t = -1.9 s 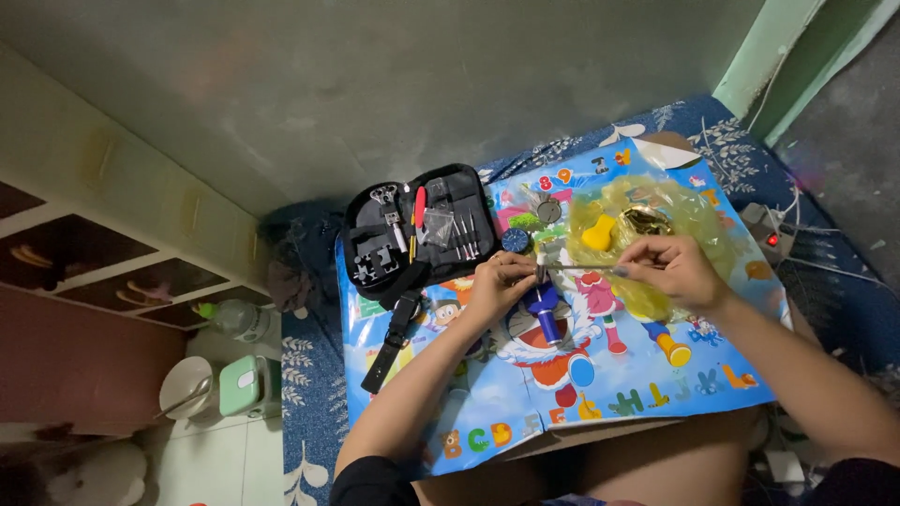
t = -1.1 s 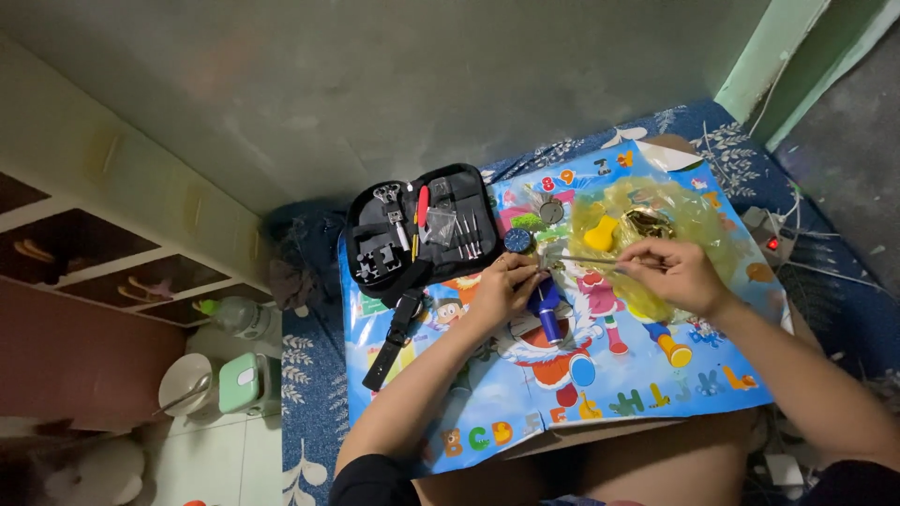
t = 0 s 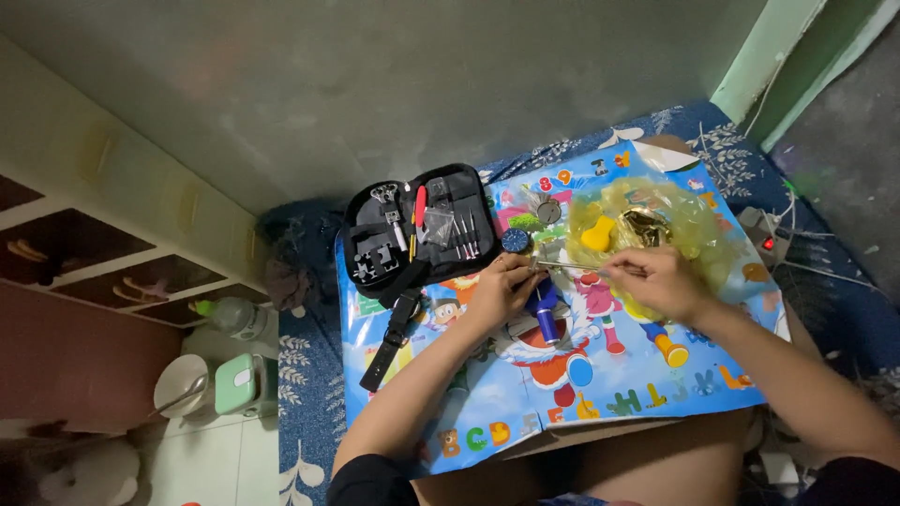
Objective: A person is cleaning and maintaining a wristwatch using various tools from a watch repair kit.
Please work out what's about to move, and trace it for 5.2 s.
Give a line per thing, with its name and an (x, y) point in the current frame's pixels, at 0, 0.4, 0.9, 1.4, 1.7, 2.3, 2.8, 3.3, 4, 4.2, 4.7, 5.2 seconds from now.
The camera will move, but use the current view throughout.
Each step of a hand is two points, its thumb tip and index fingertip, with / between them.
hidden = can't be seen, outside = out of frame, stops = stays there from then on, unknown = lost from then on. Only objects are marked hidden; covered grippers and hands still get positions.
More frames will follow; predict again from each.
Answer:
thin metal tweezers: (579, 267) (577, 276) (563, 267) (566, 290) (569, 281) (577, 275) (582, 276) (583, 276) (583, 269) stops
right hand: (614, 276)/(607, 274) (596, 292)/(591, 289) (578, 283)/(573, 277) (585, 299)/(579, 290) (591, 292)/(584, 284) (594, 285)/(592, 283) (595, 281)/(595, 278) stops

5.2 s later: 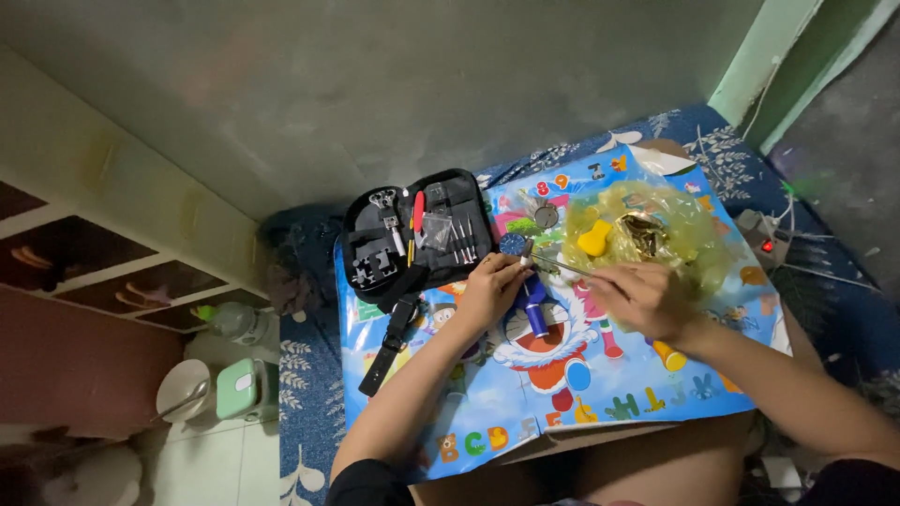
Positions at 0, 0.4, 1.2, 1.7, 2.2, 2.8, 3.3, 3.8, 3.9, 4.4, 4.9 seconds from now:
thin metal tweezers: (574, 270) (568, 272) (577, 271) (572, 277) (569, 273) (574, 275) (562, 284) (568, 275) stops
right hand: (592, 277)/(590, 275) (590, 279)/(587, 277) (590, 282)/(591, 281) (585, 285)/(589, 285) (589, 283)/(594, 284) (587, 280)/(590, 281) (579, 290)/(581, 288) (590, 285)/(587, 280) (586, 284)/(585, 280) stops

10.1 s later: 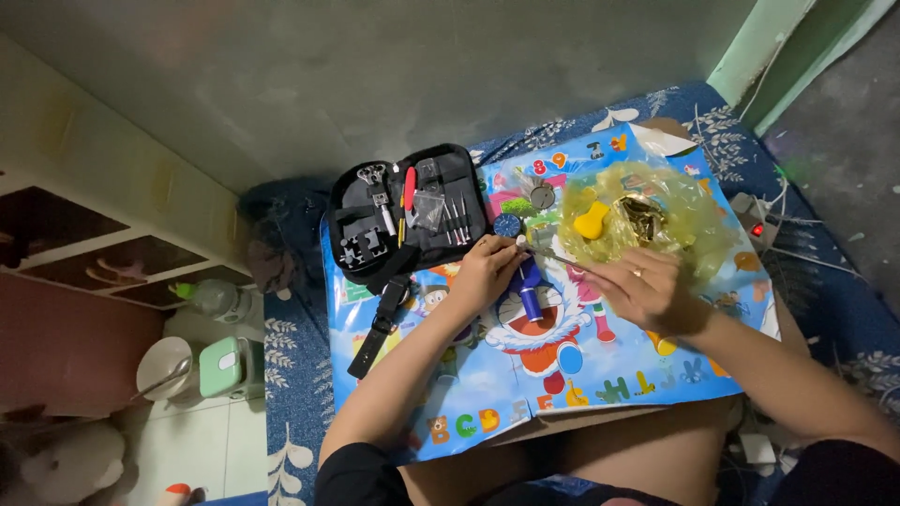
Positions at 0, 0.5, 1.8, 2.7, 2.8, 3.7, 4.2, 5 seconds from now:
thin metal tweezers: (568, 261) (563, 262) (575, 258) (572, 259) (573, 261) (575, 258) (576, 256) (586, 249)
right hand: (590, 274)/(585, 266) (589, 272)/(586, 270) (601, 269)/(598, 265) (593, 268)/(593, 268) (596, 272)/(598, 270) (595, 266)/(596, 266) (595, 268)/(601, 267) (610, 260)/(599, 254)

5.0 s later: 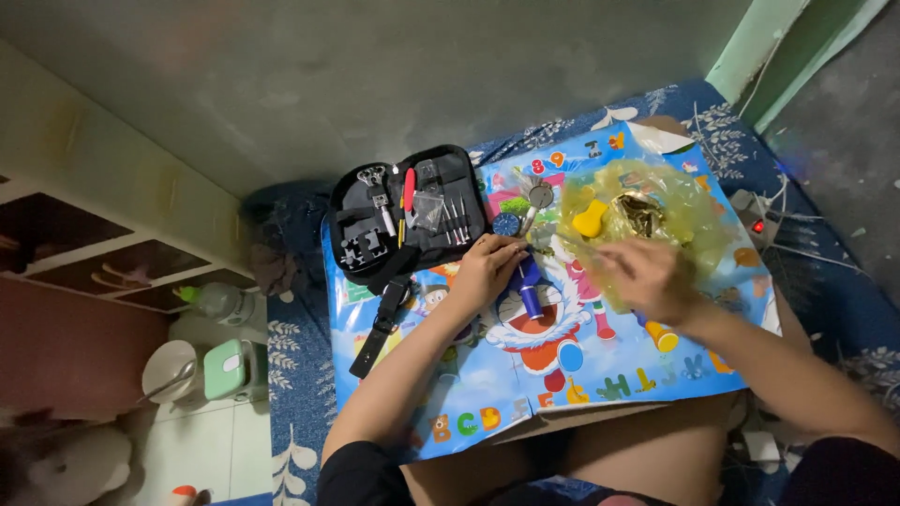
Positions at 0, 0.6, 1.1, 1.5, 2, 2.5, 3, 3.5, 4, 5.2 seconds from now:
thin metal tweezers: (584, 249) (567, 264) (560, 269) (555, 257) (568, 253) (571, 254) (573, 251) (576, 246) (558, 263) (567, 255)
small silver watch part: (525, 231) (519, 246) (514, 264) (516, 243) (525, 239) (525, 240) (526, 239) (527, 242) (518, 250) (522, 241)
right hand: (608, 260)/(597, 253) (591, 273)/(584, 272) (589, 275)/(582, 275) (583, 264)/(580, 270) (591, 262)/(593, 264) (592, 265)/(595, 265) (598, 266)/(596, 263) (605, 261)/(603, 258) (590, 270)/(588, 268) (589, 264)/(591, 266)

